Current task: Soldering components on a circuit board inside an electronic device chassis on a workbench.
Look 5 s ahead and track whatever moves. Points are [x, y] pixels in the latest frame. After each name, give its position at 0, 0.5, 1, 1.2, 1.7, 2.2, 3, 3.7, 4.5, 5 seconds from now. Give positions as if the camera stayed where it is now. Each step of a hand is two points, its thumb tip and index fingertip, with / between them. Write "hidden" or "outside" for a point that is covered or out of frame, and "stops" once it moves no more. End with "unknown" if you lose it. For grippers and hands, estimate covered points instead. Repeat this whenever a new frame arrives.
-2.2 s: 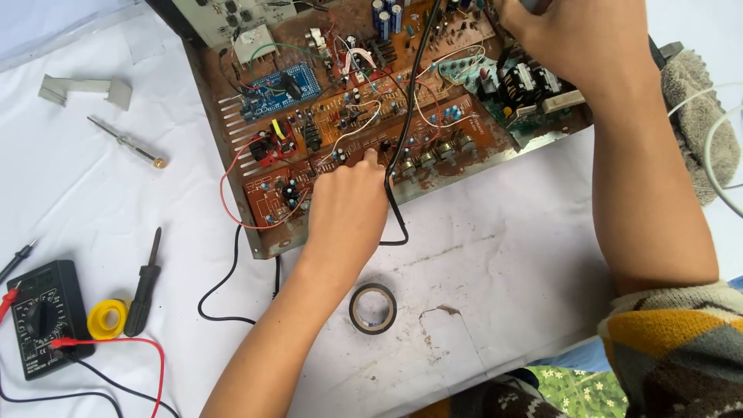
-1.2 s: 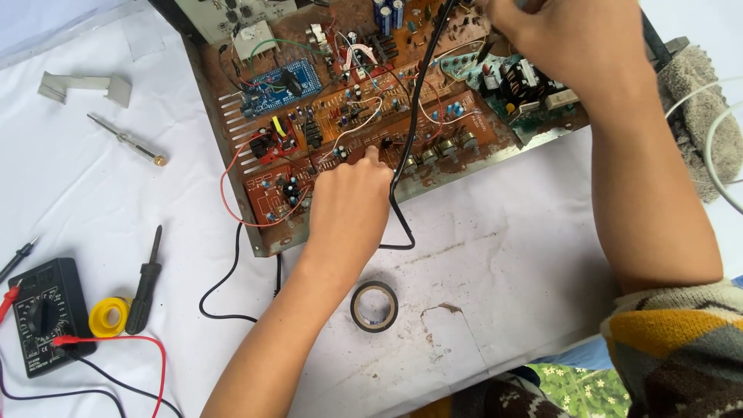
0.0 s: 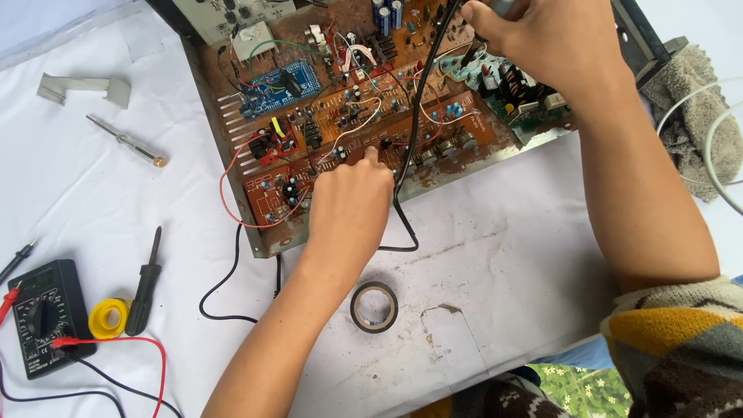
white and grey soldering iron: [503, 6] [499, 7] outside outside outside outside outside outside stops
left hand: [364, 188]/[373, 178] [363, 189]/[372, 179] [364, 189]/[376, 210] [364, 186]/[377, 206] [363, 186]/[376, 190] [363, 187]/[375, 176] [364, 188]/[375, 199] [365, 187]/[374, 199] [365, 187]/[374, 196] [360, 186]/[374, 203]
right hand: [471, 13]/[505, 51] [472, 15]/[512, 32] [469, 8]/[495, 24] [469, 6]/[490, 30] [466, 7]/[515, 47] outside/[498, 28] [462, 8]/[511, 47] [469, 3]/[528, 40] [461, 11]/[521, 52] [463, 8]/[517, 46]

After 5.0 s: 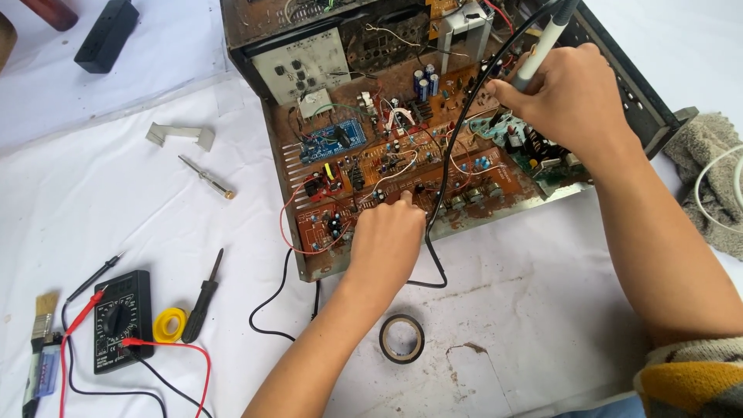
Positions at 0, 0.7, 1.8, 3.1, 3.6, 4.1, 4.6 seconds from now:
left hand: [394, 225]/[406, 241] [399, 226]/[406, 223] [397, 225]/[406, 215] [402, 227]/[407, 228] [398, 227]/[405, 233] [397, 221]/[407, 207] [392, 227]/[406, 198]

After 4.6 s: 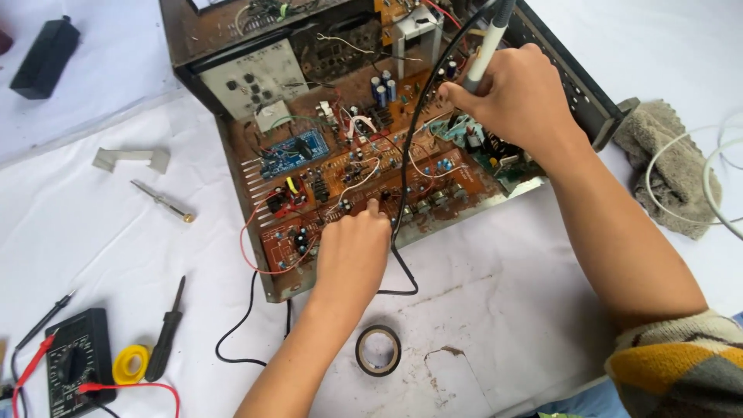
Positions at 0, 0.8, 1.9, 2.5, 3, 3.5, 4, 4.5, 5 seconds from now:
white and grey soldering iron: [477, 70] [478, 67] [487, 62] [527, 51] [506, 55] [484, 60] [450, 66] [433, 52] [418, 40]
left hand: [361, 236]/[373, 205] [369, 231]/[376, 215] [354, 244]/[375, 199] [362, 236]/[374, 231] [357, 237]/[378, 222] [362, 238]/[374, 226] [360, 239]/[374, 217] [361, 238]/[372, 235] [363, 240]/[375, 241]
right hand: [443, 86]/[500, 111] [446, 84]/[496, 109] [455, 81]/[510, 101] [500, 59]/[543, 71] unknown

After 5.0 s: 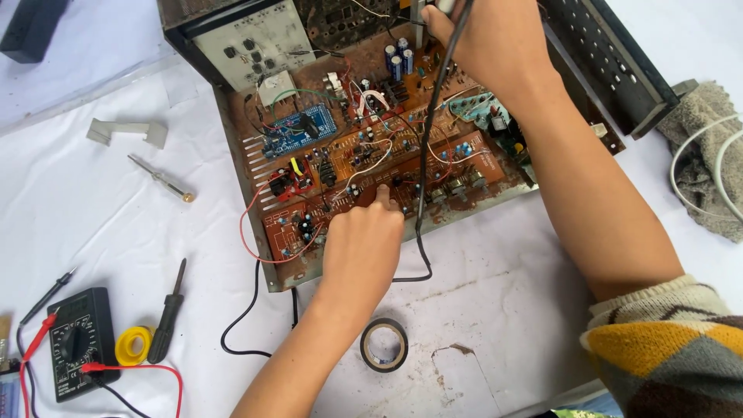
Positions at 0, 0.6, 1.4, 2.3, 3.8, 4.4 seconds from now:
right hand: [432, 14]/[463, 28] [434, 12]/[463, 12] [435, 11]/[465, 19] [435, 6]/[463, 11] stops

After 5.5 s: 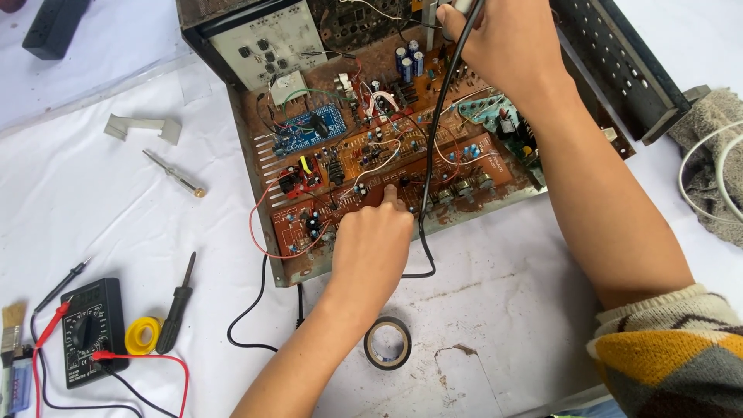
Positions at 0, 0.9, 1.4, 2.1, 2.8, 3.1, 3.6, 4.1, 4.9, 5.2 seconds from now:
white and grey soldering iron: [462, 6] [460, 5] [460, 6] [458, 6] outside outside outside stops
left hand: [382, 229]/[392, 229] [383, 227]/[392, 220] [380, 229]/[392, 224] [381, 227]/[392, 230] [389, 228]/[397, 250] [389, 228]/[401, 244] [390, 229]/[398, 249] [390, 227]/[399, 250] [383, 230]/[396, 235] [384, 231]/[396, 235]
right hand: [448, 10]/outside [444, 12]/[471, 10] [445, 11]/[471, 14] [443, 13]/[470, 22] [437, 9]/[460, 25] [442, 7]/[464, 18] [441, 8]/[468, 28] [441, 9]/[472, 32] [441, 11]/outside [440, 12]/outside

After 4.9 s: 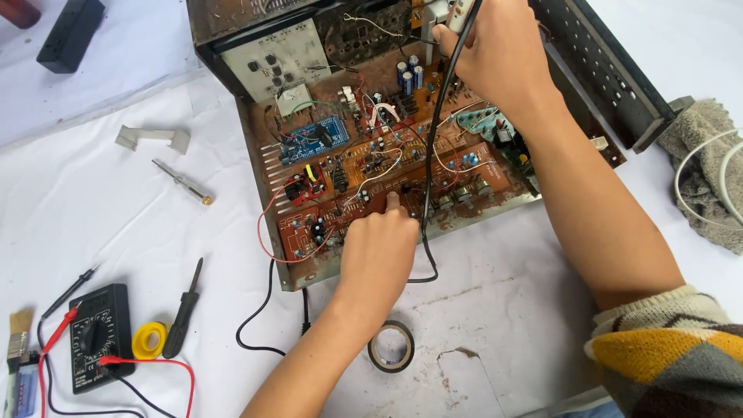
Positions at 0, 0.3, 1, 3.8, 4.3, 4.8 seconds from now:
left hand: [386, 236]/[398, 241] [387, 237]/[399, 241] [380, 240]/[395, 196] [390, 237]/[401, 254] stops
right hand: [440, 30]/[458, 1] [439, 31]/outside [437, 25]/[467, 42] [440, 32]/[458, 22] [432, 32]/[465, 36] [434, 34]/[457, 24]

